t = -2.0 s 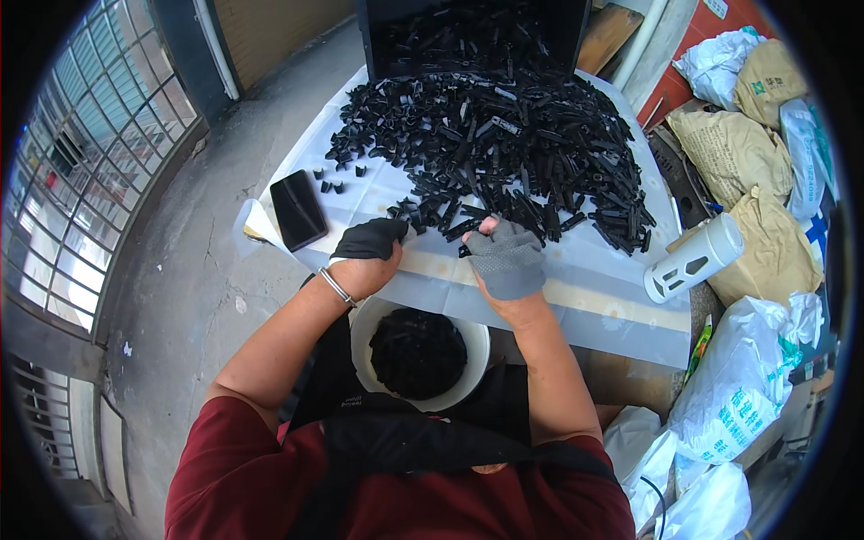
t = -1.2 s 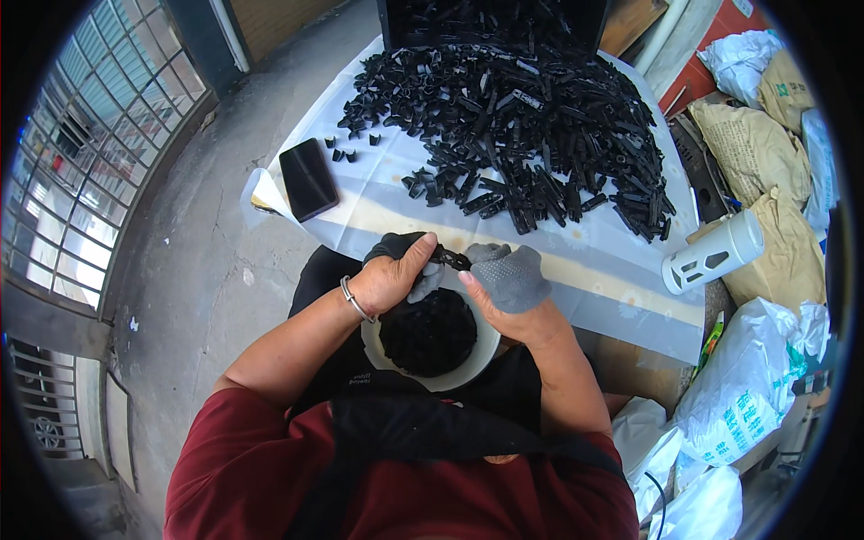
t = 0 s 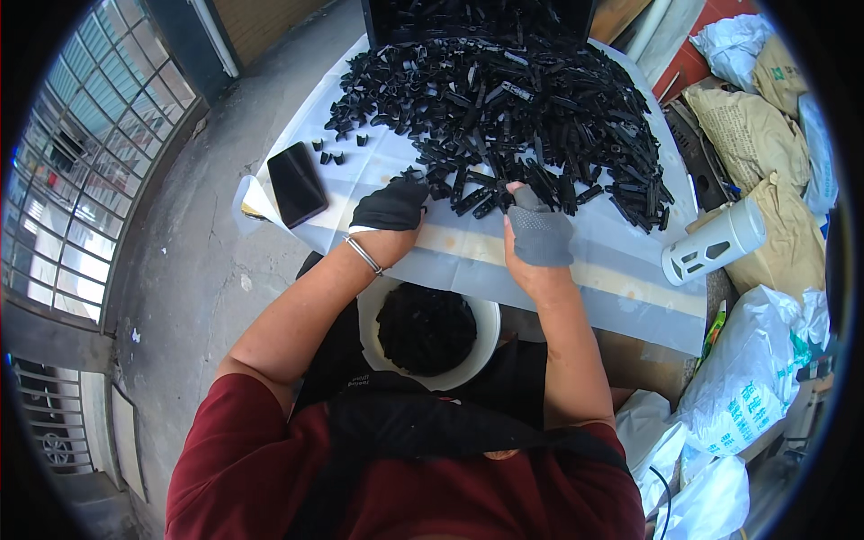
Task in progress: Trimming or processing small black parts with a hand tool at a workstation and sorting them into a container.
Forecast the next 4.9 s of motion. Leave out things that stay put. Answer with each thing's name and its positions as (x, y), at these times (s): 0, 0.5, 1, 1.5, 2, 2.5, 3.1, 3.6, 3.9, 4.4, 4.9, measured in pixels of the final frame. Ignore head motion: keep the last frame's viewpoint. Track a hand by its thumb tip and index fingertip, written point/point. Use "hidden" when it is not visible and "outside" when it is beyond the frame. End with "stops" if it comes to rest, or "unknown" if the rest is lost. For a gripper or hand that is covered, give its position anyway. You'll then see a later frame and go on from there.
long black plastic part: (506, 202) (446, 253) (454, 255) hidden hidden hidden hidden hidden hidden hidden hidden
long black plastic part: hidden hidden hidden hidden hidden (496, 213) (460, 250) (458, 258) (452, 263) hidden hidden
left hand: (419, 206)/(421, 196) (442, 246)/(449, 249) (426, 231)/(435, 253) (434, 252)/(429, 270) (438, 196)/(437, 180) (418, 220)/(411, 207) (443, 239)/(441, 238) (430, 234)/(432, 260) (438, 237)/(435, 259) (429, 215)/(428, 206) (419, 206)/(429, 194)
right hand: (505, 218)/(508, 206) (447, 272)/(455, 255) (460, 273)/(468, 260) (439, 284)/(444, 274) (505, 214)/(515, 206) (503, 229)/(509, 220) (455, 266)/(463, 242) (461, 275)/(471, 258) (459, 281)/(465, 269) (498, 225)/(511, 214) (520, 225)/(520, 210)

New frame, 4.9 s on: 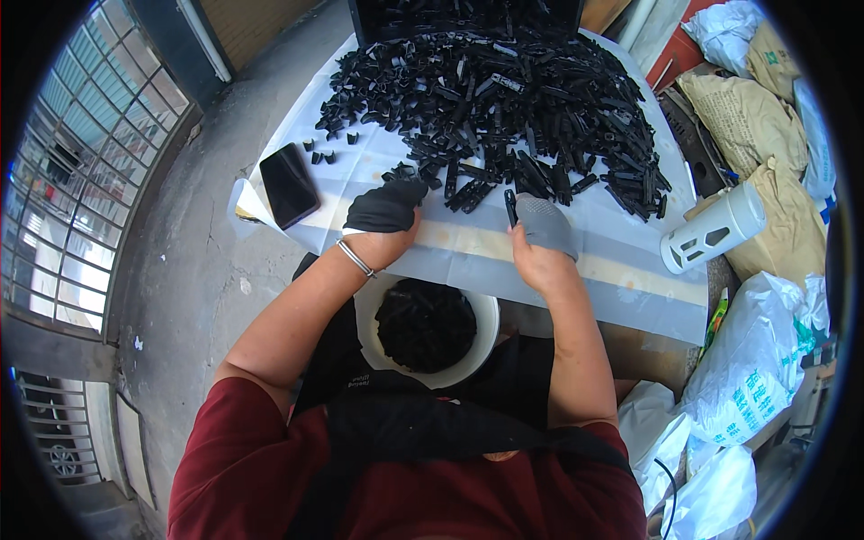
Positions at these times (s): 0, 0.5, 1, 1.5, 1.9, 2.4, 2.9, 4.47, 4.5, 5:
long black plastic part: (512, 208) (454, 258) (446, 251) (420, 275) hidden hidden hidden hidden hidden hidden
long black plastic part: hidden hidden hidden hidden (468, 213) (476, 212) (446, 233) (439, 251) (436, 252) hidden
long black plastic part: hidden hidden hidden hidden hidden (460, 195) (460, 195) (460, 195) (460, 195) (448, 216)
left hand: (411, 202)/(421, 190) (435, 261)/(447, 245) (421, 226)/(425, 247) (416, 242)/(404, 248) (434, 197)/(428, 189) (423, 202)/(423, 187) (437, 227)/(446, 232) (425, 228)/(426, 249) (426, 230)/(426, 251) (400, 187)/(401, 174)
right hand: (514, 218)/(513, 203) (440, 279)/(442, 248) (456, 267)/(464, 255) (443, 263)/(456, 257) (486, 215)/(491, 203) (486, 228)/(491, 216) (449, 251)/(458, 228) (444, 267)/(454, 258) (440, 270)/(451, 260) (457, 207)/(463, 200)

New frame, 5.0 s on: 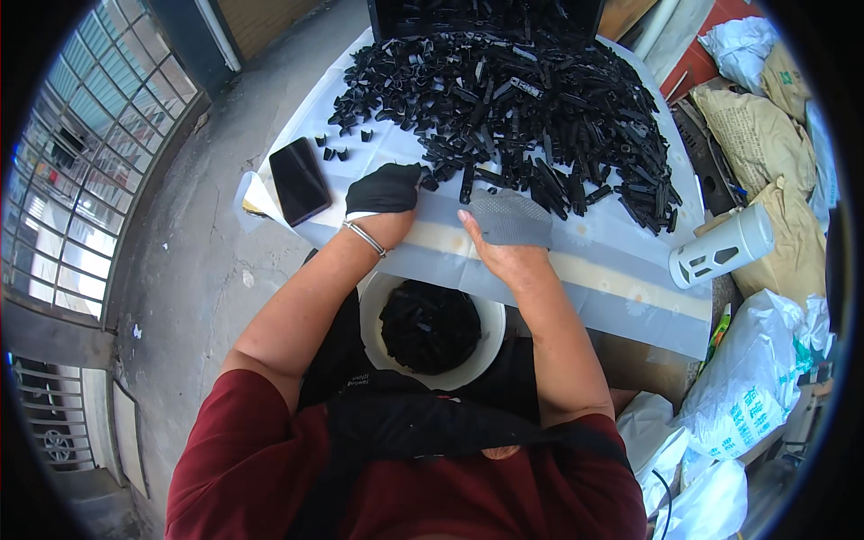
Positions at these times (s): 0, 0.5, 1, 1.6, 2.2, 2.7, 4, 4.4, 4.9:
long black plastic part: (464, 219) (451, 241) (454, 246) hidden hidden hidden hidden hidden hidden
long black plastic part: (467, 182) (467, 182) (467, 182) (467, 182) (450, 207) (438, 246) hidden hidden hidden
long black plastic part: hidden hidden hidden hidden hidden hidden hidden (489, 226) (457, 255)
small black plastic clip: hidden hidden hidden hidden hidden hidden hidden (430, 207) (435, 225)
left hand: (416, 186)/(416, 173) (433, 240)/(434, 190) (424, 233)/(429, 257) (424, 252)/(419, 262) (412, 216)/(414, 203) (432, 239)/(438, 250) (432, 188)/(433, 176) (428, 206)/(425, 190) (448, 243)/(452, 259)
right hand: (472, 210)/(479, 203) (458, 255)/(459, 230) (452, 269)/(464, 255) (434, 284)/(438, 270) (479, 204)/(475, 197) (439, 262)/(447, 245) (470, 253)/(482, 232) (496, 238)/(496, 222) (452, 269)/(460, 243)

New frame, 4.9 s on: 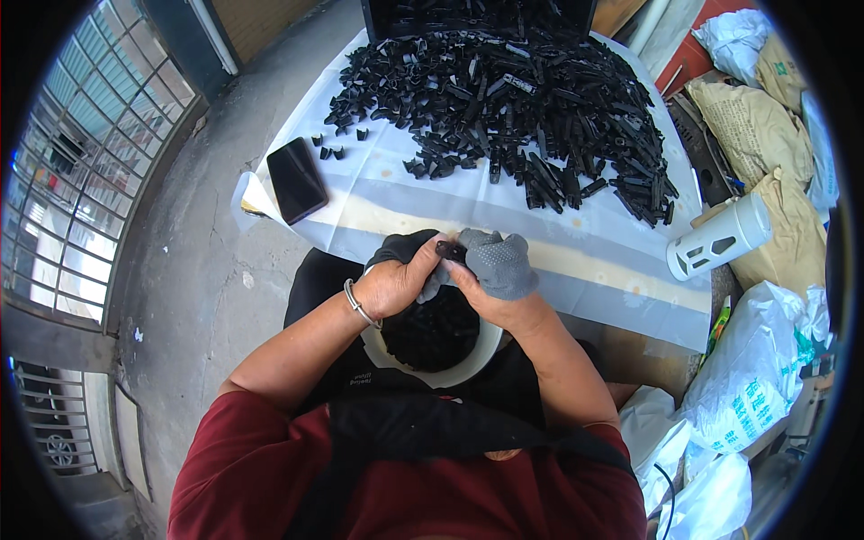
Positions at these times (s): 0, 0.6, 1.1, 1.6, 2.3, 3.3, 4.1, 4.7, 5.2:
long black plastic part: hidden hidden hidden hidden (509, 207) (455, 251) hidden hidden hidden
long black plastic part: hidden hidden hidden hidden hidden hidden hidden (500, 195) (448, 239)
small black plastic clip: (430, 222) (436, 247) hidden hidden hidden hidden hidden hidden hidden
left hand: (443, 239)/(448, 255) (425, 220)/(431, 249) (438, 241)/(436, 260) (437, 172)/(438, 158) (425, 231)/(422, 217) (431, 226)/(435, 255) (411, 209)/(413, 192) (410, 197)/(408, 190) (440, 241)/(442, 240)
right hand: (447, 264)/(455, 239) (455, 269)/(467, 255) (439, 274)/(452, 266) (517, 206)/(527, 190) (505, 230)/(513, 216) (466, 267)/(472, 252) (504, 207)/(508, 192) (495, 202)/(500, 190) (459, 251)/(466, 237)

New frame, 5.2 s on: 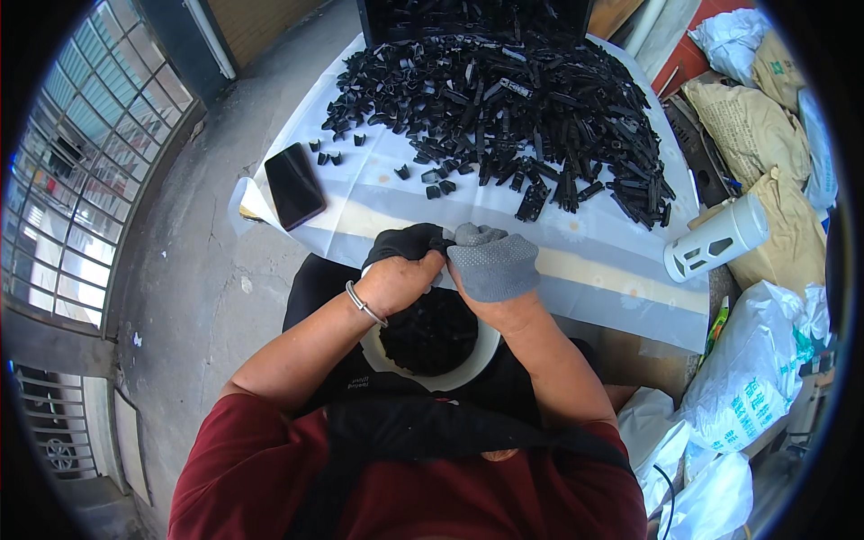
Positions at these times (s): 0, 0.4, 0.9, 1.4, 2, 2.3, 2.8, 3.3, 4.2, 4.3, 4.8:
long black plastic part: (527, 204) (527, 204) (527, 204) (527, 204) (500, 212) (489, 216) (469, 223) (463, 243) (439, 274) (437, 278) hidden
left hand: (438, 246)/(439, 246) (434, 228)/(454, 245) (423, 230)/(427, 250) (424, 258)/(418, 271) (429, 202)/(425, 193) (431, 207)/(425, 196) (433, 221)/(427, 203) (446, 228)/(463, 233) (443, 248)/(436, 261) (438, 246)/(421, 254) (443, 199)/(437, 192)
right hand: (456, 256)/(463, 242) (443, 260)/(451, 232) (455, 271)/(465, 265) (433, 288)/(441, 278) (492, 230)/(507, 222) (494, 224)/(509, 221) (473, 245)/(480, 233) (458, 258)/(467, 234) (445, 282)/(453, 272) (457, 275)/(464, 266) (527, 222)/(526, 207)

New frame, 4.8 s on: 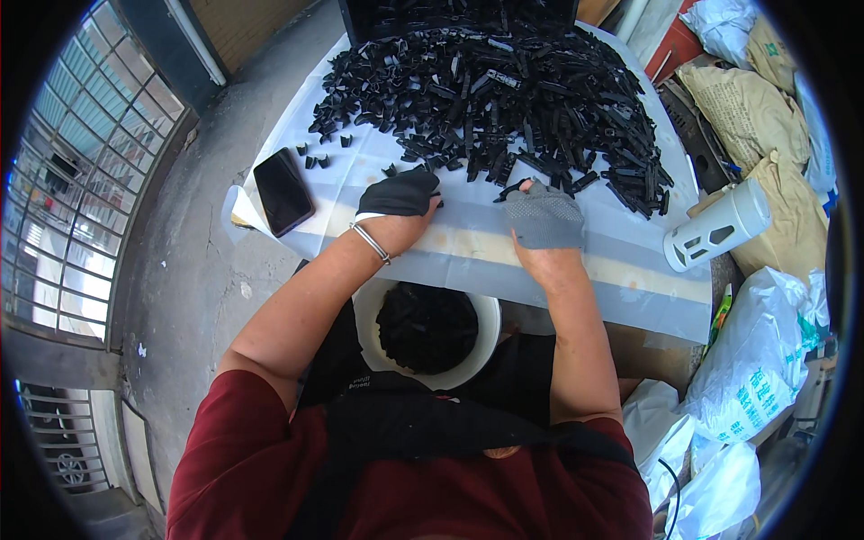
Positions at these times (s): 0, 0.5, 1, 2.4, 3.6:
long black plastic part: hidden (503, 213) (457, 247) hidden hidden
long black plastic part: hidden (513, 191) (513, 191) (495, 201) (455, 243)
small black plastic clip: (439, 201) (438, 239) hidden hidden hidden
small black plastic clip: hidden hidden hidden (428, 182) (437, 236)
left hand: (434, 196)/(428, 190) (430, 236)/(423, 216) (445, 238)/(441, 243) (421, 182)/(418, 168) (435, 215)/(430, 245)
right hand: (521, 217)/(519, 201) (509, 223)/(513, 207) (447, 265)/(454, 237) (509, 212)/(508, 196) (464, 258)/(469, 241)

